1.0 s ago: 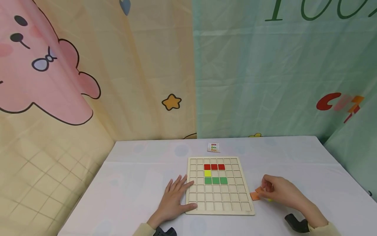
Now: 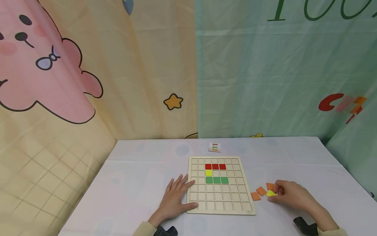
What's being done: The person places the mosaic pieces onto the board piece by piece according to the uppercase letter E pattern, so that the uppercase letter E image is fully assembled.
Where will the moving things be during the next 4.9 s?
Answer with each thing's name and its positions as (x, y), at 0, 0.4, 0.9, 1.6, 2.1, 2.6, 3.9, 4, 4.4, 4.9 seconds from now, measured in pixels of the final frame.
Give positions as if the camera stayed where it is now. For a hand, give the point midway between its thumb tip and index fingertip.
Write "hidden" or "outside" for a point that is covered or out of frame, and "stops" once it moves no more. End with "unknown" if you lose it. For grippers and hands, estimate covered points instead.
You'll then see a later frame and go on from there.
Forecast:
yellow square tile: (271, 194) (271, 195) (271, 195) (239, 186) (212, 187) stops
right hand: (272, 198) (271, 198) (272, 197) (238, 187) (212, 188) (210, 189) (235, 197) (240, 197) (249, 199) (253, 199)

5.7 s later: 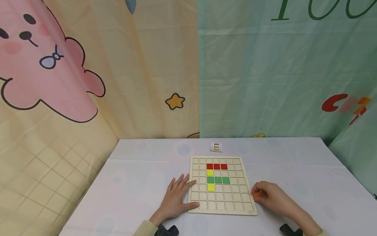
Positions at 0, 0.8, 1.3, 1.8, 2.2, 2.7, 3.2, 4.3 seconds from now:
orange square tile: (257, 196) (225, 197) (211, 196) stops
right hand: (252, 199) (223, 200) (210, 197) (210, 197) (210, 198) (214, 204) (246, 195) (265, 196)

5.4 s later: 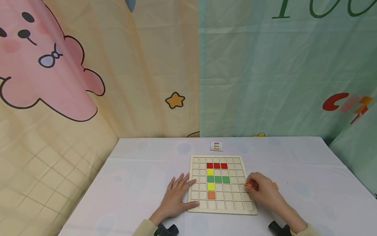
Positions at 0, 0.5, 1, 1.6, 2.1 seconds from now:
orange square tile: (248, 187) (220, 196) stops
right hand: (245, 189) (219, 197) (219, 197) (225, 200) (259, 188)

